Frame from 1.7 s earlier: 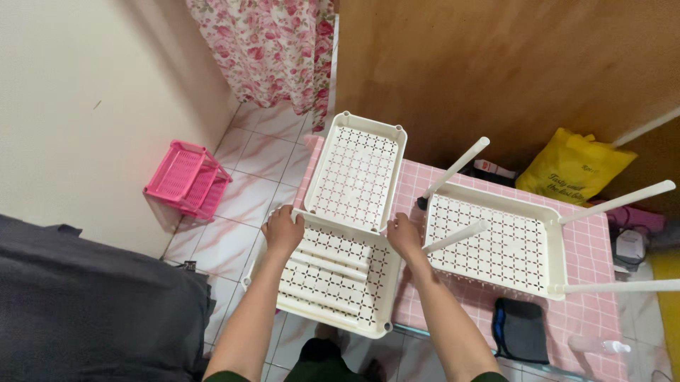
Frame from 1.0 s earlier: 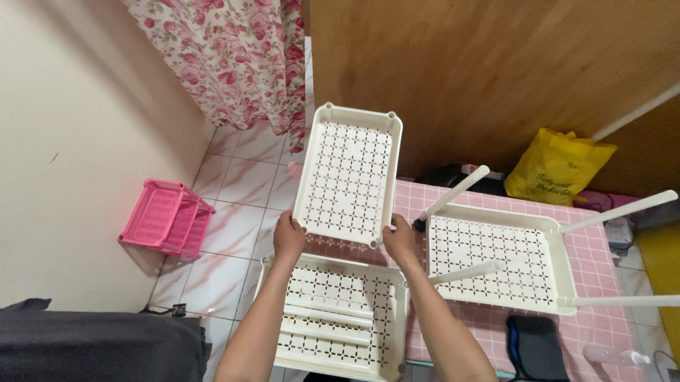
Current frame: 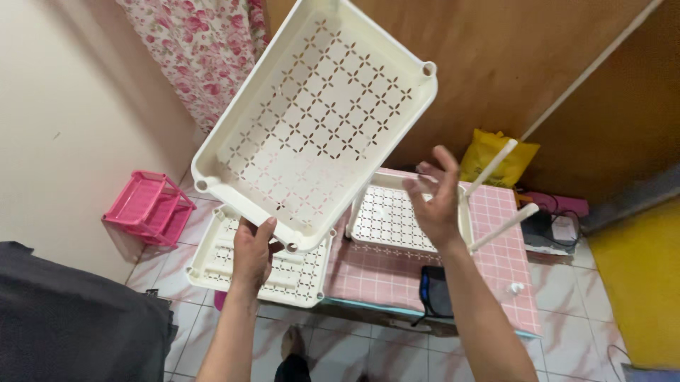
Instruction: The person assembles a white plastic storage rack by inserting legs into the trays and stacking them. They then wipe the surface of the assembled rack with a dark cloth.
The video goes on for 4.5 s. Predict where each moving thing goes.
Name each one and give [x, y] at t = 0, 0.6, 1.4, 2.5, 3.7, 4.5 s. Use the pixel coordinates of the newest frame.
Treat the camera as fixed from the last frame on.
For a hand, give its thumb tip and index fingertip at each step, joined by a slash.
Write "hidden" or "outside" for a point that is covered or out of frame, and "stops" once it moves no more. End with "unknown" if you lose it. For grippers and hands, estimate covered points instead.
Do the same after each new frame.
white perforated plastic tray: [316, 122] [460, 147] [441, 147] [445, 151] [438, 154] [439, 154]
left hand: [272, 220]/[269, 206] [359, 156]/[361, 160] [358, 149]/[364, 142] [355, 152]/[363, 147] [349, 164]/[355, 154] [352, 165]/[358, 157]
right hand: [407, 179]/[437, 149] [575, 187]/[567, 181] [535, 180]/[523, 181] [547, 191]/[527, 184] [533, 197]/[522, 196] [535, 198]/[522, 194]

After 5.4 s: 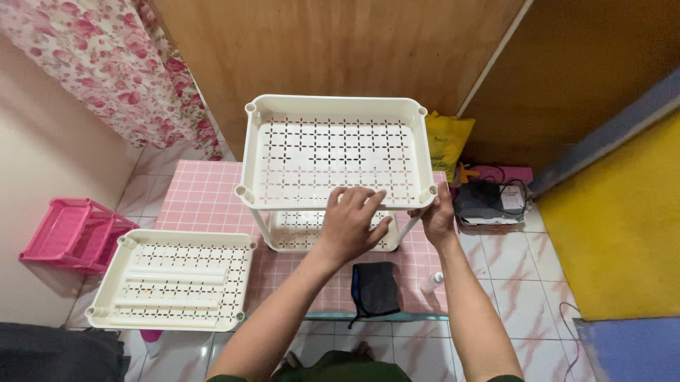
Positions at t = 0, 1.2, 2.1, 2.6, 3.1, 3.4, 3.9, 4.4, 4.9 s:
white perforated plastic tray: [337, 155] [341, 149] [343, 151] [338, 150] [324, 131] [315, 134] [304, 162] [296, 172] [297, 169]
white wheeled rack base with four legs: [313, 225] [313, 225] [313, 225] [330, 223] [350, 213] [339, 223] [305, 252] [301, 256] [301, 256]
left hand: [387, 219]/[382, 191] [436, 202]/[435, 183] [440, 199]/[434, 189] [432, 214]/[427, 202] [368, 221]/[364, 200] [312, 230]/[311, 207] [249, 255]/[256, 236] [245, 262]/[250, 239] [249, 234]/[232, 213]
right hand: [447, 181]/[415, 188] [440, 179]/[414, 177] [439, 172]/[436, 171] [408, 163]/[409, 147] [404, 171]/[408, 163] [384, 199]/[393, 192] [346, 253]/[358, 242] [369, 254]/[364, 236] [363, 228]/[343, 229]

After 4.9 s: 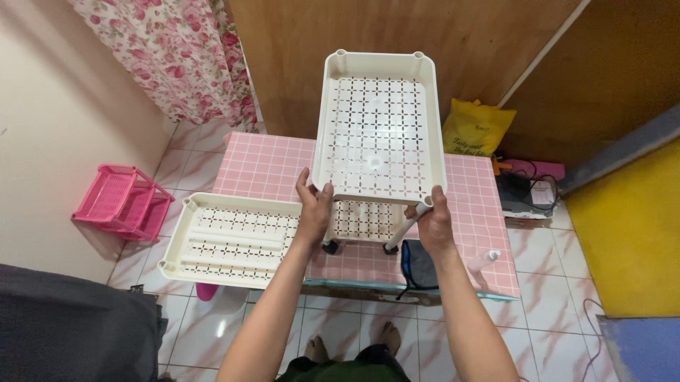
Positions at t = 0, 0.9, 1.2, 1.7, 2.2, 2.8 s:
left hand: [331, 186]/[308, 169] [333, 184]/[335, 175] stops
right hand: [439, 186]/[415, 189] [430, 195]/[413, 200] stops

